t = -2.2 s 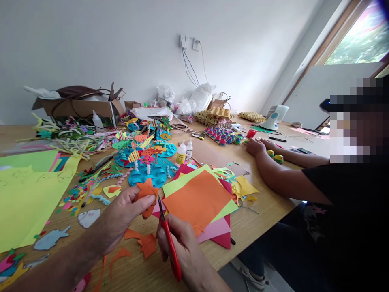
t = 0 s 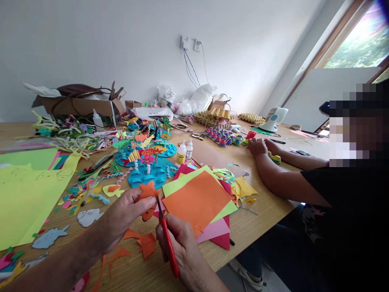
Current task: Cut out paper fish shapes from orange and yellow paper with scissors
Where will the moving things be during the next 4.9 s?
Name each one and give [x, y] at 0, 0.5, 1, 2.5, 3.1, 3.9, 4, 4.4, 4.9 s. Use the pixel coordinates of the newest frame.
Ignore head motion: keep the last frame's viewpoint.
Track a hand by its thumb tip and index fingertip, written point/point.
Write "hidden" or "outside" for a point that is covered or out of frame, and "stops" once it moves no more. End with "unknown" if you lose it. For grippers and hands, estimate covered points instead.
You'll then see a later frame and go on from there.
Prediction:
red-handled scissors: [165, 231] [166, 232] [166, 233] [167, 235] [166, 234] [167, 234] [167, 234] [168, 235] [172, 239]
orange paper fish: [148, 199] [147, 201] hidden [149, 208] [148, 210] [148, 213] [147, 213] [148, 214] [155, 216]
left hand: [159, 198]/[160, 204] [158, 202]/[152, 210] unknown
right hand: [155, 225]/[163, 244] [156, 229]/[163, 247] [156, 230]/[167, 249] [158, 232]/[169, 247] [159, 232]/[169, 248] [159, 233]/[172, 246] [159, 233]/[171, 246] [160, 233]/[171, 247] [161, 228]/[161, 251]

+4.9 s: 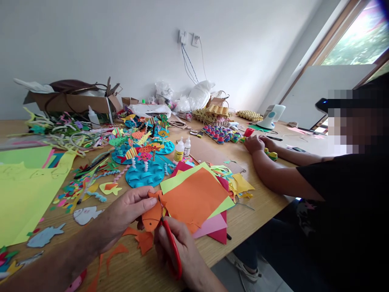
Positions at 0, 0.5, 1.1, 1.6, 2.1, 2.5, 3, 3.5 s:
red-handled scissors: [169, 235] [171, 235] [172, 241] [173, 242] [173, 241] [172, 242] [171, 240] [169, 239]
orange paper fish: [152, 213] [154, 215] [160, 215] [161, 214] [160, 215] [160, 217] [158, 219] [155, 222]
left hand: [161, 199]/[159, 204] [160, 196]/[151, 208] [162, 200]/[153, 211] [163, 201]/[158, 212] [162, 198]/[154, 213] [164, 200]/[155, 213] [161, 200]/[153, 214] [162, 203]/[150, 215]
right hand: [158, 224]/[159, 246] [161, 225]/[158, 248] [162, 224]/[147, 249] [164, 221]/[147, 247] [162, 221]/[147, 247] [160, 220]/[146, 244] [160, 221]/[143, 245] [159, 223]/[150, 249]

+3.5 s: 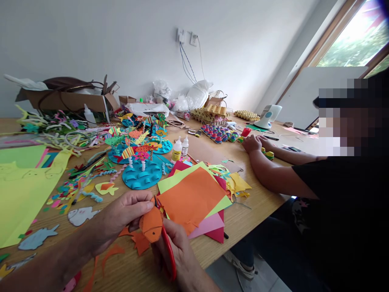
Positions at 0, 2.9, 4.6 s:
red-handled scissors: [166, 238] [185, 256] [175, 251]
orange paper scraps: [139, 242] [139, 242] [125, 247]
left hand: [159, 203]/[147, 215] [134, 251]/[153, 233] [132, 232]/[145, 234]
right hand: [156, 223]/[147, 249] [174, 246]/[189, 261] [170, 243]/[179, 259]

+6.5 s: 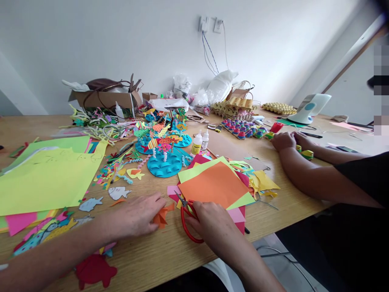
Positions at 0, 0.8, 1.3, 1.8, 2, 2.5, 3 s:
red-handled scissors: [187, 214] [169, 217] [169, 213] stops
orange paper scraps: [160, 217] [151, 179] [162, 180] [177, 175] [180, 173] [213, 158] [239, 161]
left hand: [154, 222]/[164, 213] [150, 178]/[148, 181] [163, 179]/[159, 181] [174, 177]/[176, 180] [177, 172]/[182, 175] [213, 162]/[215, 158] [253, 166]/[251, 160]
right hand: [189, 215]/[193, 217] [175, 217]/[175, 220] [177, 194]/[179, 192] [169, 178]/[170, 178] [175, 170]/[175, 174] [205, 150]/[202, 149] [232, 152]/[233, 149]

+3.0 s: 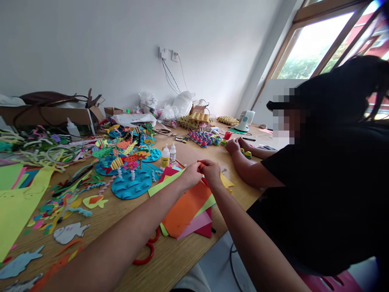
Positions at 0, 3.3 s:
orange paper scraps: [201, 168] [190, 169]
left hand: [210, 171]/[209, 166] [101, 242]/[112, 247]
right hand: [196, 161]/[196, 158] [167, 242]/[155, 247]

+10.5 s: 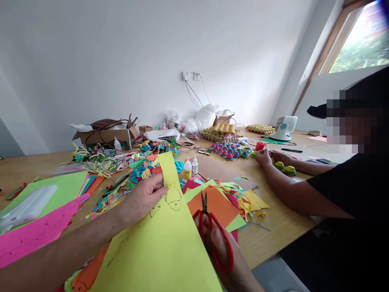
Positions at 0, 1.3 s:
yellow paper sheet with fish drawings: [157, 247] [146, 230]
left hand: [178, 191]/[181, 183] [149, 181]/[153, 173]
right hand: [206, 230]/[195, 236] [198, 230]/[193, 216]

